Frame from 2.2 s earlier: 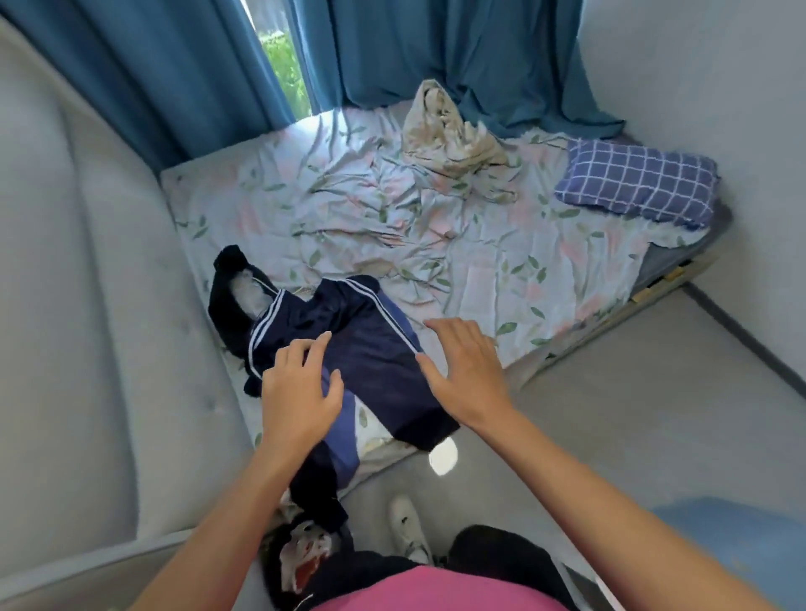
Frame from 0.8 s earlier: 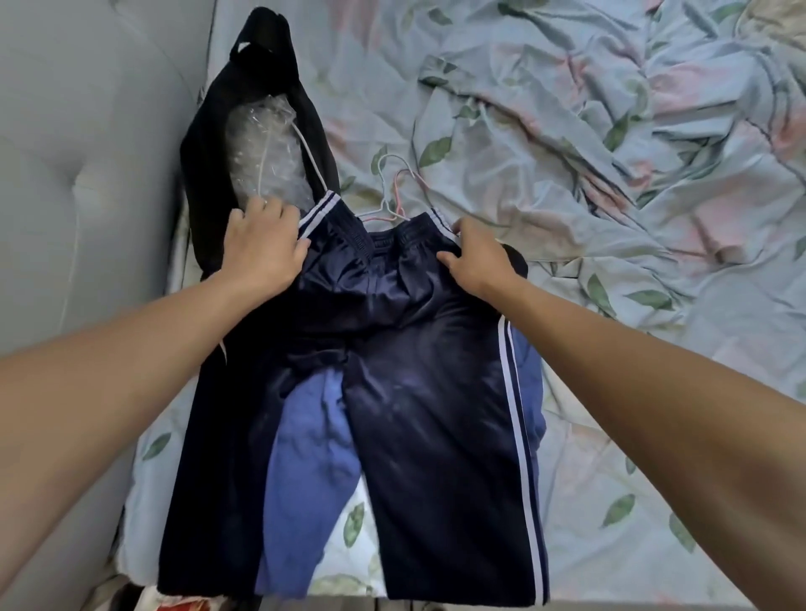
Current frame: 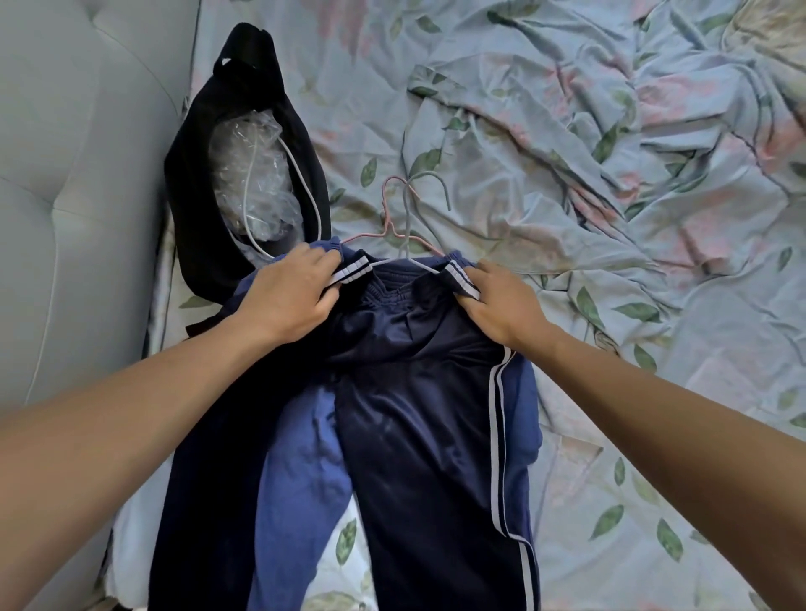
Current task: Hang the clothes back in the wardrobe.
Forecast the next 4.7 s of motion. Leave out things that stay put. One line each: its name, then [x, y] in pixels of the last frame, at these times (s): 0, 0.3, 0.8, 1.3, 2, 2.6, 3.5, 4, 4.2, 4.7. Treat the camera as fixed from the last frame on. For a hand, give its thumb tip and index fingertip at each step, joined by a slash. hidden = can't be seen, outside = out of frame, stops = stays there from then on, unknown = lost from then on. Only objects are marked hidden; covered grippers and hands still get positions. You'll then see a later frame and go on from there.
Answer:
navy satin track pants with white stripes on a white hanger: [397, 378] [395, 380] [420, 405] outside hidden hidden hidden hidden hidden hidden
blue pants on a pink hanger: [300, 479] [298, 478] [300, 490] outside hidden hidden hidden hidden hidden hidden
left hand: [333, 287]/[326, 272] [338, 275]/[335, 257] [332, 281]/[324, 275] unknown
right hand: [460, 294]/[467, 298] [461, 290]/[462, 298] [497, 298]/[506, 313] unknown

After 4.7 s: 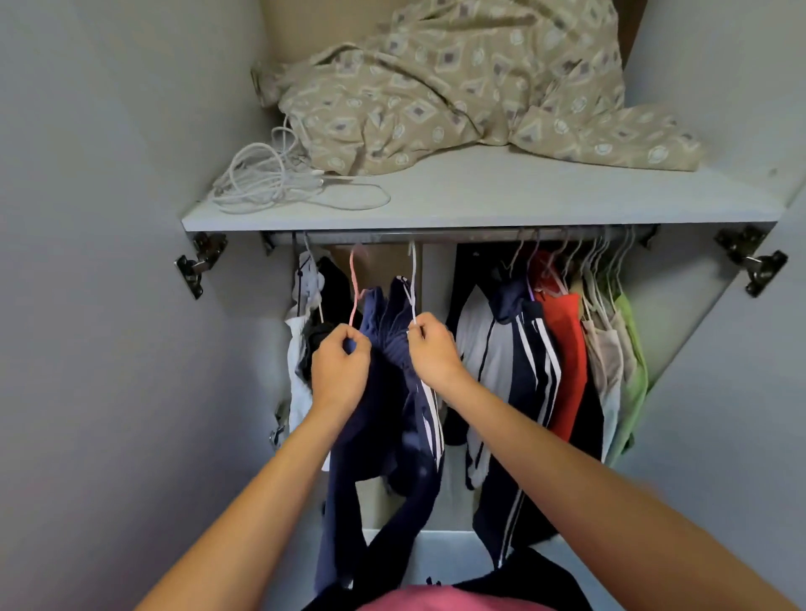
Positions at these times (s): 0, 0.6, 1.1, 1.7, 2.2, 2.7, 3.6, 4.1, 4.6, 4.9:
navy satin track pants with white stripes on a white hanger: [418, 428] [459, 389] [432, 383] [380, 380] [385, 351] stops
blue pants on a pink hanger: [355, 435] [377, 391] [370, 391] [344, 403] [340, 357] stops
navy and grey track jacket: [486, 353] [486, 353] [486, 353] [486, 353] [486, 353] [507, 376] [462, 399] [441, 386] [391, 447] [391, 470]
navy track pants with white stripes on a purple hanger: [533, 378] [533, 378] [533, 378] [533, 378] [533, 378] [542, 408] [539, 403] [525, 410] [482, 410] [462, 424]
left hand: [359, 343]/[365, 351] [362, 277]/[367, 272] [349, 308]/[355, 294] [342, 310]/[335, 299] [468, 326]/[459, 325] [533, 328]/[517, 339] [466, 315]/[458, 327] [433, 322]/[427, 336] [374, 372]/[370, 393] [366, 406]/[363, 430]
right hand: [415, 325]/[409, 336] [442, 269]/[439, 276] [424, 294]/[425, 298] [383, 301]/[383, 300] [536, 332]/[530, 320] [556, 347]/[560, 346] [552, 318]/[556, 336] [549, 348]/[555, 366] [500, 352]/[505, 369] [470, 344]/[477, 361]

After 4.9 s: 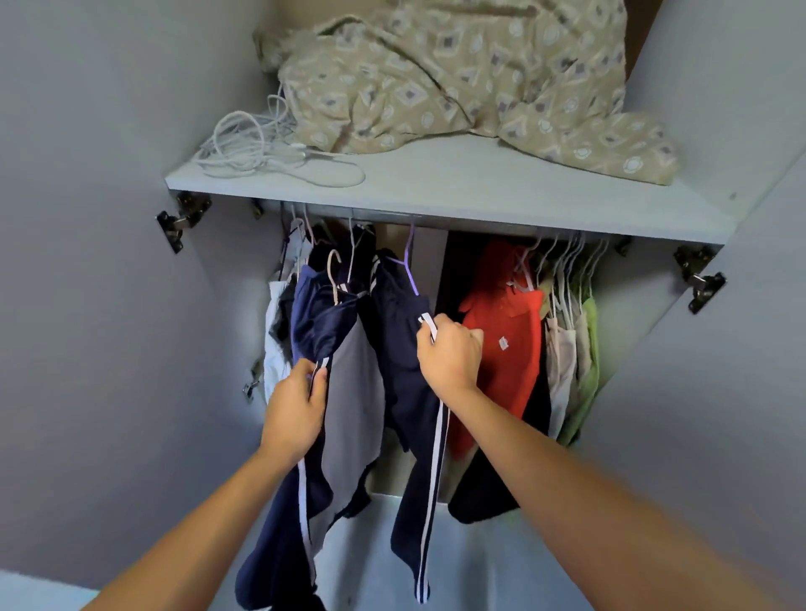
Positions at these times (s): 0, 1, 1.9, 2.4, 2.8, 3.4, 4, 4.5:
navy and grey track jacket: [340, 428] [328, 444] outside outside outside [505, 464] [467, 363] [456, 341]
navy track pants with white stripes on a purple hanger: [413, 397] [395, 397] [383, 352] stops
left hand: [323, 368]/[316, 390] [300, 392]/[294, 410] [325, 523]/[316, 552] [390, 598]/outside [491, 572]/[497, 540] [483, 386]/[479, 385] [464, 316]/[457, 306] [478, 346]/[469, 338]
right hand: [429, 325]/[433, 341] [385, 300]/[390, 310] [313, 449]/[325, 439] [428, 492]/[428, 526] [509, 464]/[516, 490] [497, 341]/[500, 355] [479, 260]/[487, 265] [476, 270]/[482, 277]

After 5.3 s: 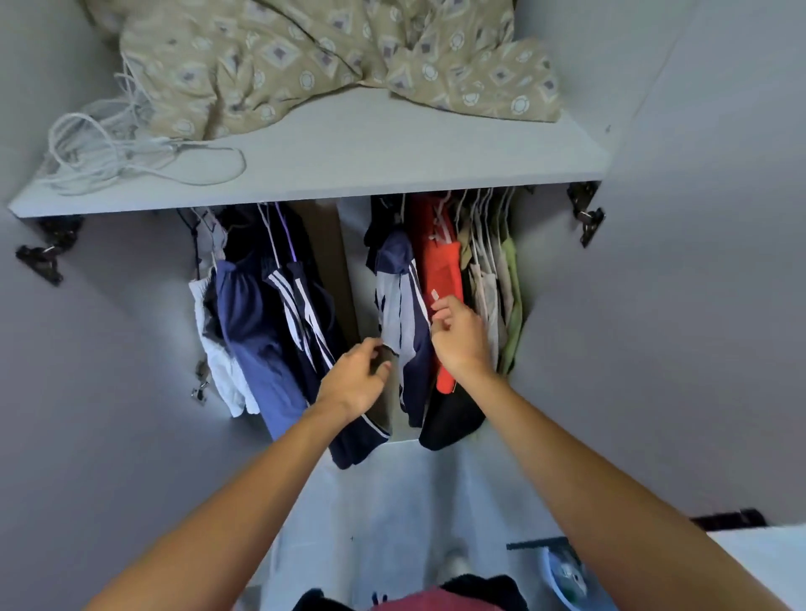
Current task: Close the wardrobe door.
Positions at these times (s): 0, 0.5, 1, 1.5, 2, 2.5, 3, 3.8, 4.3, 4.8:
light grey wardrobe door with a long black handle: [686, 302] [686, 302] [686, 302] [548, 299] [470, 253] [474, 228] [467, 228] [474, 239] stops
plain light grey wardrobe door: [69, 416] [69, 416] [69, 416] [69, 416] [69, 416] [69, 416] [69, 416] [69, 416] outside [70, 287]
left hand: [388, 363]/[382, 343] [426, 457]/[434, 414] outside [772, 470]/outside [356, 260]/[356, 146] [324, 182]/[324, 75] [322, 179]/[323, 72] outside unknown
right hand: [442, 326]/[431, 313] [537, 515]/[535, 496] [729, 553]/outside [605, 500]/[600, 495] [366, 340]/[375, 357] [345, 264]/[351, 286] [344, 259]/[350, 277] [35, 559]/[57, 492] outside [47, 574]/[41, 553]

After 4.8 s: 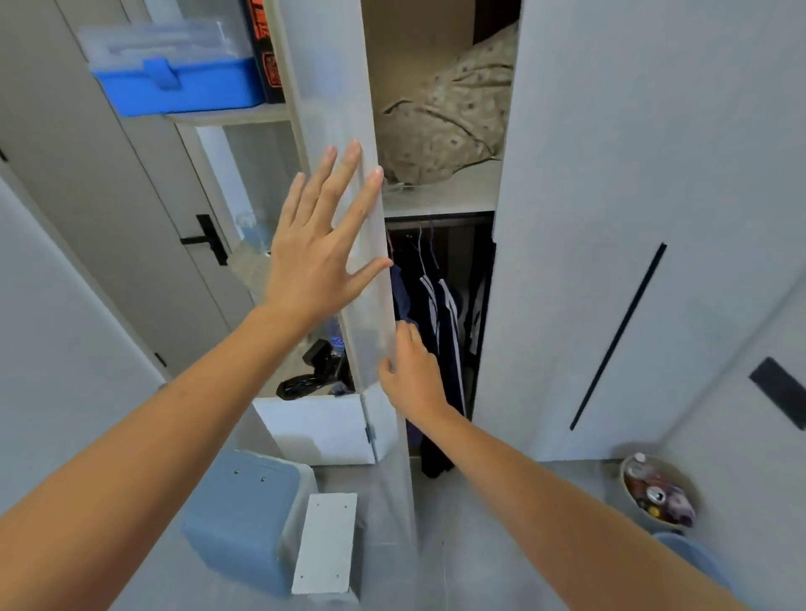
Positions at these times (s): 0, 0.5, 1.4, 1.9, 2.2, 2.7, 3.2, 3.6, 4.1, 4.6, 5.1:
navy satin track pants with white stripes on a white hanger: [429, 312] [429, 312] [429, 312] [429, 312] [429, 312] [429, 312] [429, 312] [429, 312] [429, 312] [423, 399] [412, 370]
navy track pants with white stripes on a purple hanger: [451, 330] [451, 330] [451, 330] [451, 330] [451, 330] [451, 330] [451, 330] [451, 330] [451, 330] [450, 401] [448, 381]
plain light grey wardrobe door: [355, 252] [382, 203] [365, 196] [358, 201] [336, 206] [278, 255] [279, 489] stops
left hand: [387, 251]/[368, 168] [492, 213]/[503, 147] [497, 186]/[496, 134] [497, 198]/[485, 175] [452, 234]/[442, 185] [261, 306]/[262, 242] [355, 355]/[345, 311] [441, 421]/[424, 405] [446, 475]/[438, 463] [433, 462]/[429, 442] [426, 446]/[420, 432]
right hand: [388, 358]/[391, 343] [487, 283]/[491, 278] [488, 252]/[491, 248] [474, 289]/[488, 287] [435, 330]/[449, 329] [297, 376]/[310, 382] [384, 386]/[394, 385] [474, 413]/[472, 399] [453, 476]/[450, 457] [437, 463]/[433, 444] [432, 442]/[431, 427]

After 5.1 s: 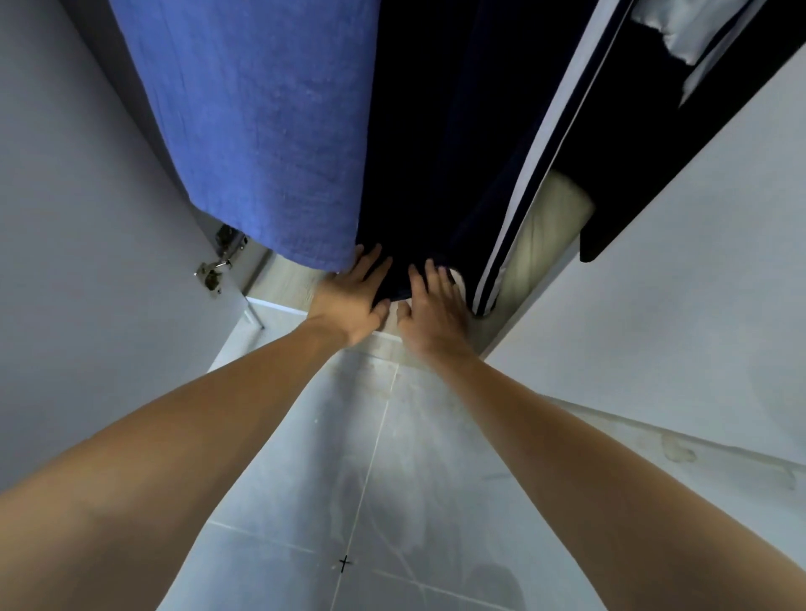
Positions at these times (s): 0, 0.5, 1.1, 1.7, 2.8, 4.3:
navy satin track pants with white stripes on a white hanger: [416, 132] [434, 112] [434, 112] [434, 112] hidden hidden
navy track pants with white stripes on a purple hanger: [510, 145] [524, 49] [524, 49] [524, 49] hidden hidden
left hand: [385, 305]/[383, 268] [337, 368]/[336, 312] unknown
right hand: [405, 302]/[416, 264] [382, 361]/[395, 297] unknown

